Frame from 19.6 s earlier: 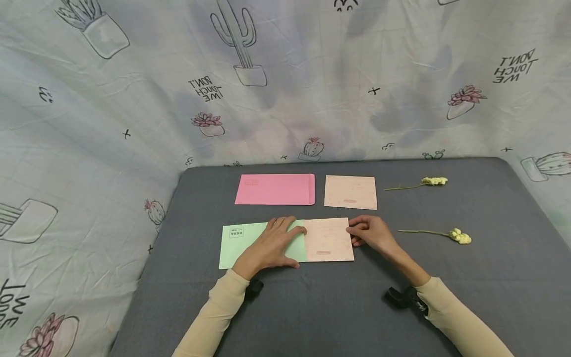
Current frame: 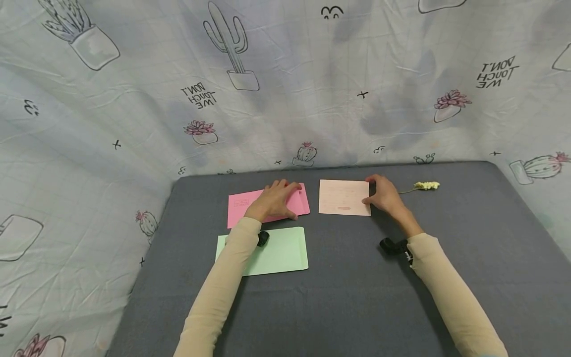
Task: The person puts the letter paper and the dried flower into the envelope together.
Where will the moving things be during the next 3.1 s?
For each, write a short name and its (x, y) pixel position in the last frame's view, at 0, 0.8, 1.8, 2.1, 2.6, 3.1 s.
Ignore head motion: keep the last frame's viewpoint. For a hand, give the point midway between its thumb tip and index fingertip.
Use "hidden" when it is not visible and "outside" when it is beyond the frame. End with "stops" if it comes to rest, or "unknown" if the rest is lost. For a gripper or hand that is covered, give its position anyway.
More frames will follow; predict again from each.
peach letter paper: (344, 197) (342, 196) (330, 196) (330, 195) stops
right hand: (364, 190) (364, 184) (353, 186) (351, 185) (348, 186) (347, 185)

